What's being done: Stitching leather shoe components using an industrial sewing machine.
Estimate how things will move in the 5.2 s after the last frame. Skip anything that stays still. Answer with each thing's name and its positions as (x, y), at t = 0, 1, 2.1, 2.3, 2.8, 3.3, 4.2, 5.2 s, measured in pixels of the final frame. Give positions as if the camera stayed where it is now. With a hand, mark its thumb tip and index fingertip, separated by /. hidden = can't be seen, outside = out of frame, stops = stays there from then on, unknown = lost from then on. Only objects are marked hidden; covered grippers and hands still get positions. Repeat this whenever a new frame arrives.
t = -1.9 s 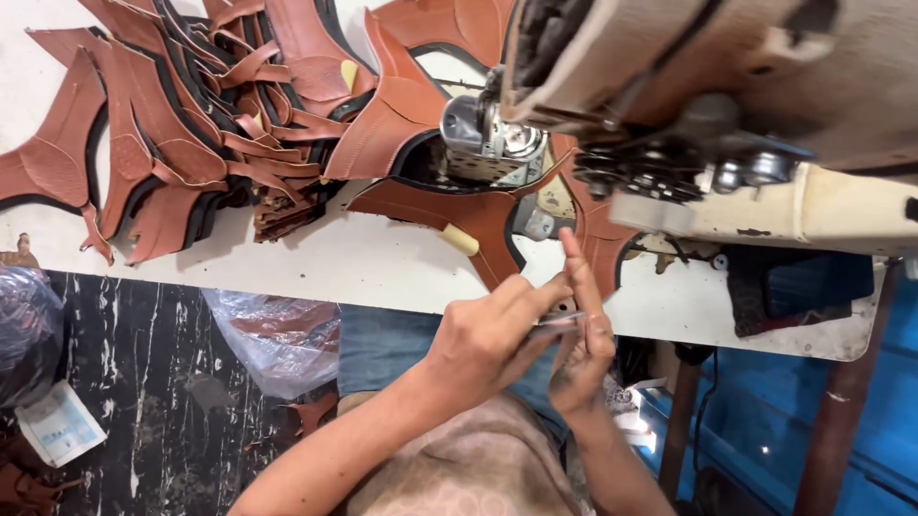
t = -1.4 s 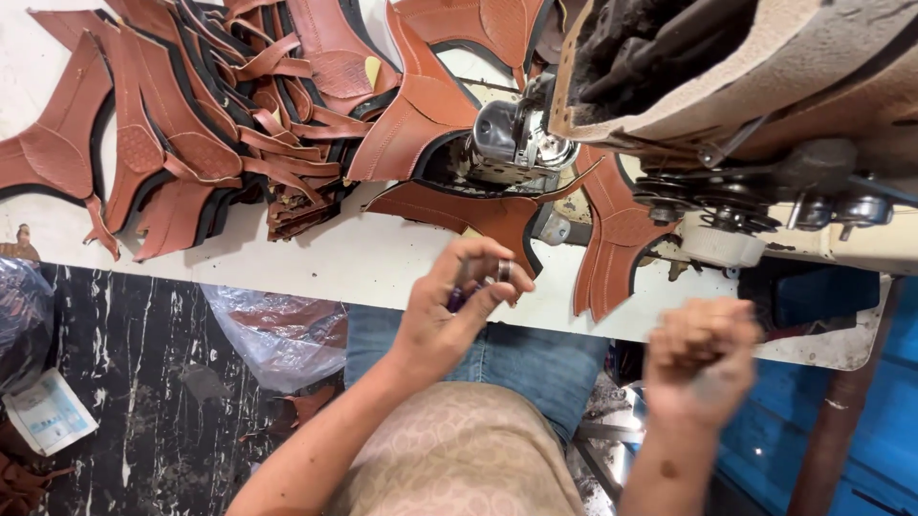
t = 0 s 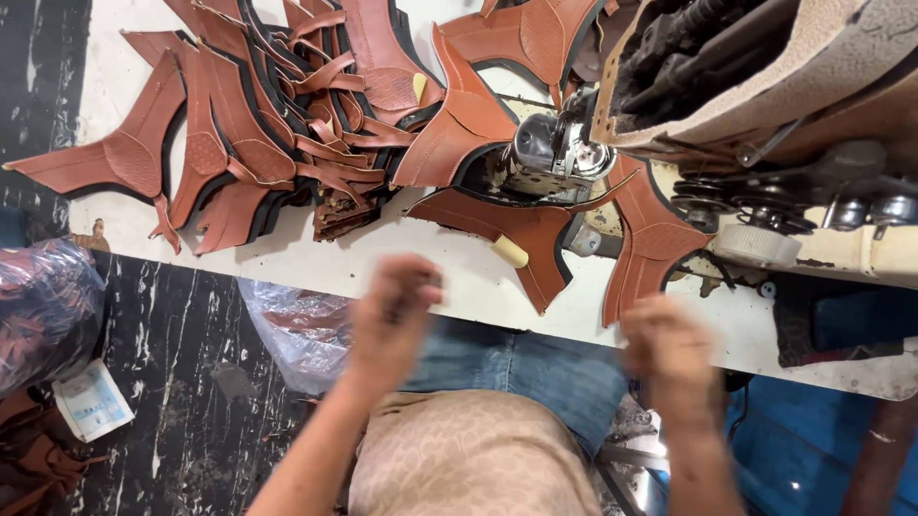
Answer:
purple-handled thread snips: (403, 298) (539, 244) (612, 333) (596, 307) (554, 242) (628, 255) (540, 281) (518, 374)
left hand: (440, 294)/(434, 273) (562, 236)/(571, 199) (593, 334)/(631, 300) (547, 335)/(559, 294) (593, 247)/(592, 203) (612, 252)/(632, 237) (560, 276)/(552, 279) (535, 399)/(552, 397)
right hand: (646, 329)/(630, 326) (618, 170)/(620, 177) (620, 213)/(599, 207) (531, 225)/(505, 188) (534, 359)/(519, 348) (547, 369)/(534, 362) (526, 388)/(506, 381) (710, 370)/(676, 353)

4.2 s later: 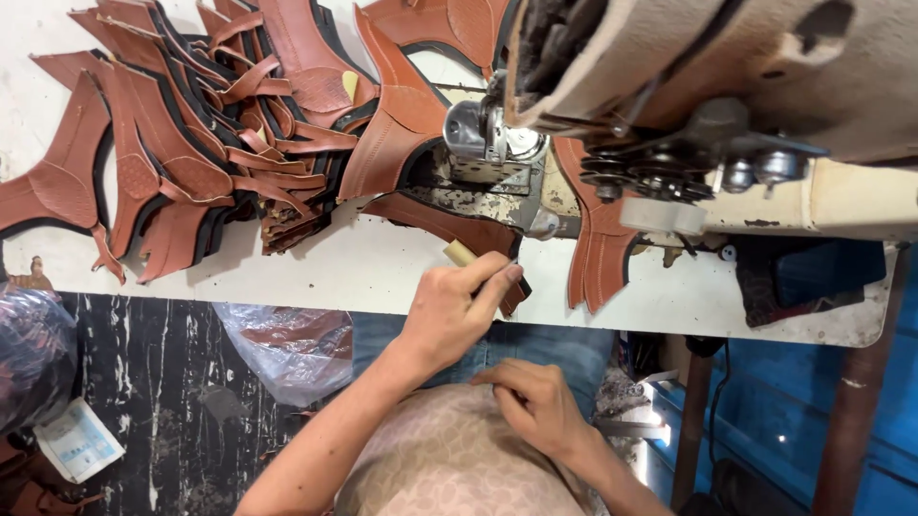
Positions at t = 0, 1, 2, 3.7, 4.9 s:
purple-handled thread snips: (495, 281) (481, 380) (485, 304) (507, 356) (425, 268)
left hand: (513, 274)/(508, 277) (501, 402)/(518, 398) (511, 290)/(519, 273) (528, 358)/(494, 361) (427, 251)/(413, 266)
right hand: (500, 388)/(479, 384) (672, 350)/(638, 337) (845, 304)/(862, 282) outside outside

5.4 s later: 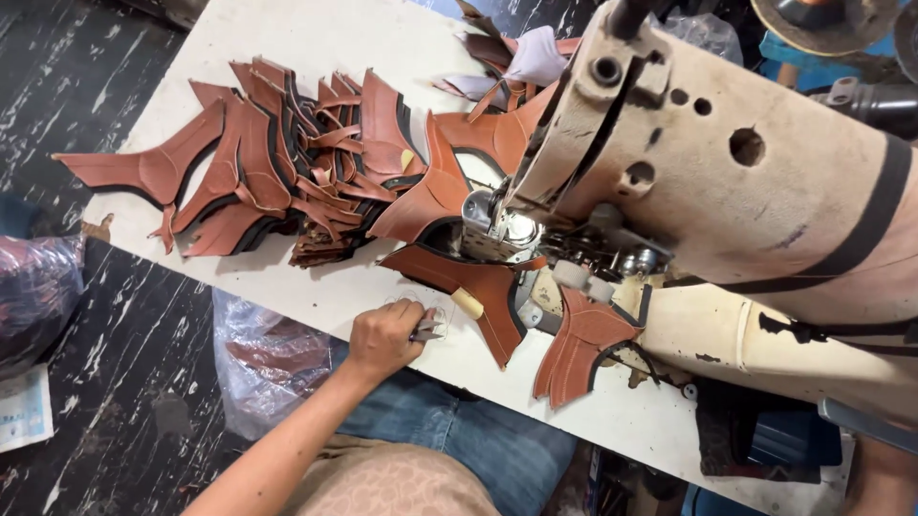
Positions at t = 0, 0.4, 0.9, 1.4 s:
right hand: (628, 63)/(653, 33) (518, 88)/(542, 53) (456, 113)/(482, 72) (492, 128)/(519, 80)

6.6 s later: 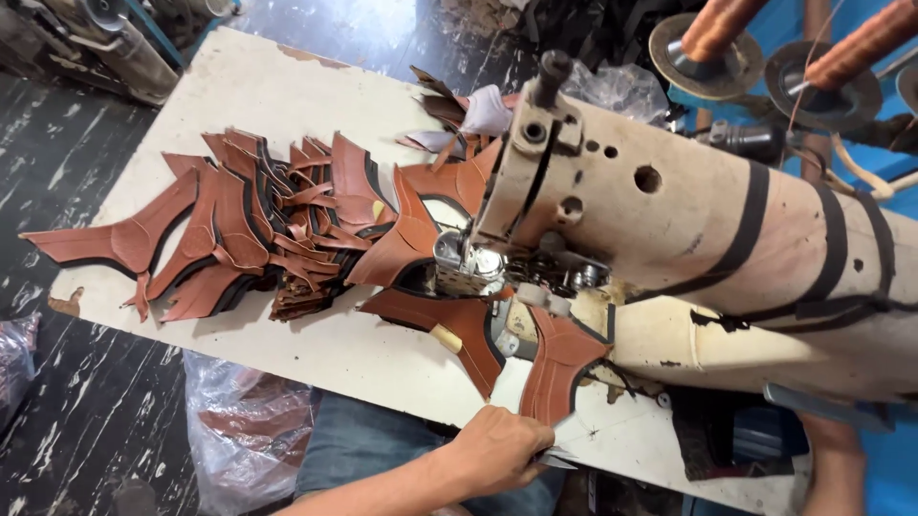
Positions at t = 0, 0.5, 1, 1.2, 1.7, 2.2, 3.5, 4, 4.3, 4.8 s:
purple-handled thread snips: (552, 457) (557, 463) (554, 465) (547, 459) (369, 444) (457, 512) (601, 387) stops
brown leather upper with beige tab: (452, 321) (452, 321) (452, 321) (452, 321) (452, 321) (452, 321) (452, 321) (452, 321) (452, 321) (434, 305)
hinged metal guide with white tip: (505, 340) (505, 340) (505, 340) (505, 340) (505, 340) (505, 340) (522, 327) (517, 326) (515, 328) (505, 329)
left hand: (542, 469)/(535, 453) (548, 472)/(537, 458) (556, 473)/(542, 460) (551, 472)/(542, 464) (402, 443)/(389, 454) outside/(501, 496) (412, 326)/(460, 339) (437, 349)/(442, 347) (440, 359)/(444, 350) (495, 333)/(475, 300)

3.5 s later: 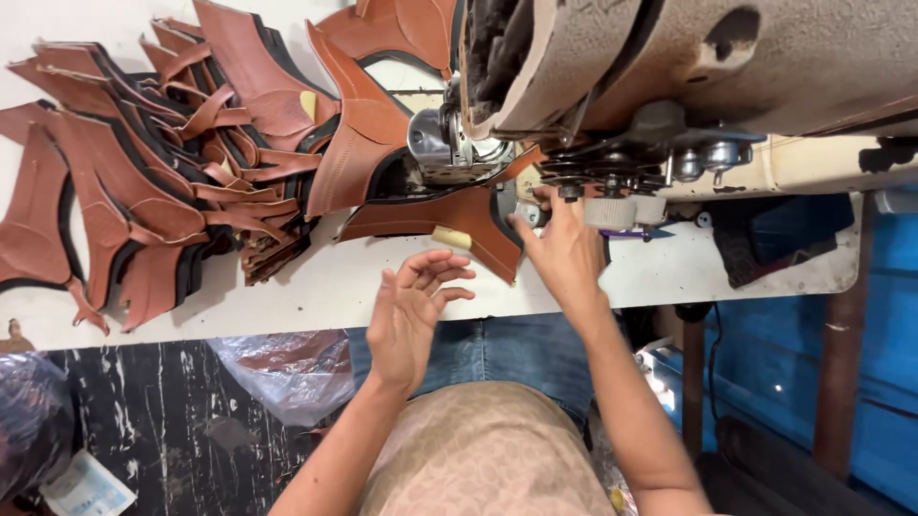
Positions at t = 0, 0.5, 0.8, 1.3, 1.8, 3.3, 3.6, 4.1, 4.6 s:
brown leather upper with beige tab: (456, 219) (456, 219) (456, 219) (398, 223) (393, 224) (395, 285) (400, 285) (408, 291) (428, 294)
orange-brown leather upper: (359, 132) (359, 132) (359, 132) (359, 132) (359, 132) (344, 123) (333, 117) (333, 117) (337, 137)
hinged metal guide with white tip: (522, 214) (513, 211) (511, 215) (499, 222) (517, 219) (506, 150) (489, 144) (462, 145) (464, 154)
left hand: (378, 268)/(446, 252) (422, 265)/(427, 257) (430, 279)/(430, 264) (491, 240)/(448, 204) (486, 229)/(450, 192) (419, 269)/(401, 242) (423, 270)/(405, 242) (423, 275)/(405, 249) (456, 319)/(417, 269)
right hand: (513, 219)/(538, 199) (515, 224)/(533, 196) (515, 221)/(533, 195) (518, 227)/(534, 187) (525, 219)/(544, 182) (547, 141)/(535, 133) (527, 131)/(524, 138) (476, 139)/(475, 134) (488, 217)/(488, 225)

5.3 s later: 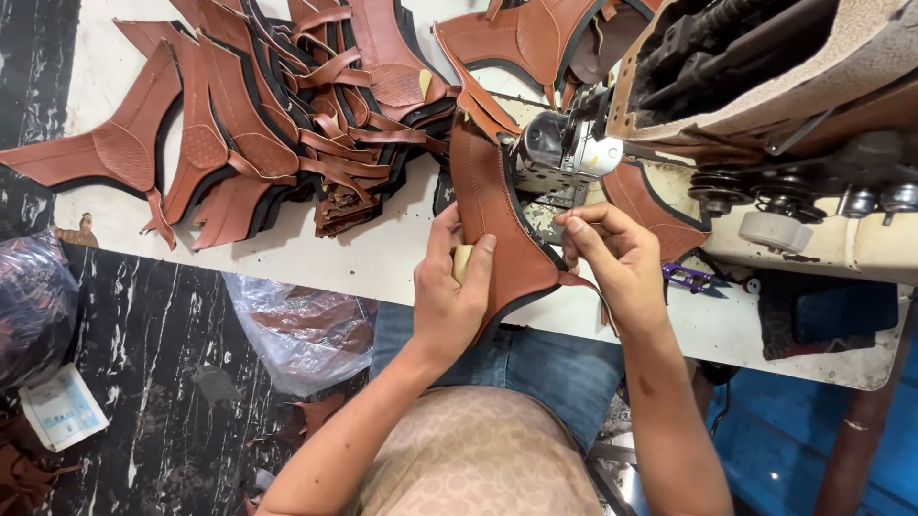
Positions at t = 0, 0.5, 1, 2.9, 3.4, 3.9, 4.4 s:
brown leather upper with beige tab: (499, 251) (565, 179) (552, 187) (507, 168) (515, 177) (540, 185) (545, 185)
orange-brown leather upper: (480, 103) (585, 53) (591, 70) (580, 67) (586, 66) stops
left hand: (489, 239)/(474, 206) (543, 125)/(545, 58) (544, 144)/(563, 80) (595, 200)/(584, 189) (566, 249)/(582, 223) (503, 175)/(501, 144) (520, 173)/(506, 144)
right hand: (575, 224)/(563, 222) (656, 186)/(651, 185) (627, 208)/(620, 204) unknown

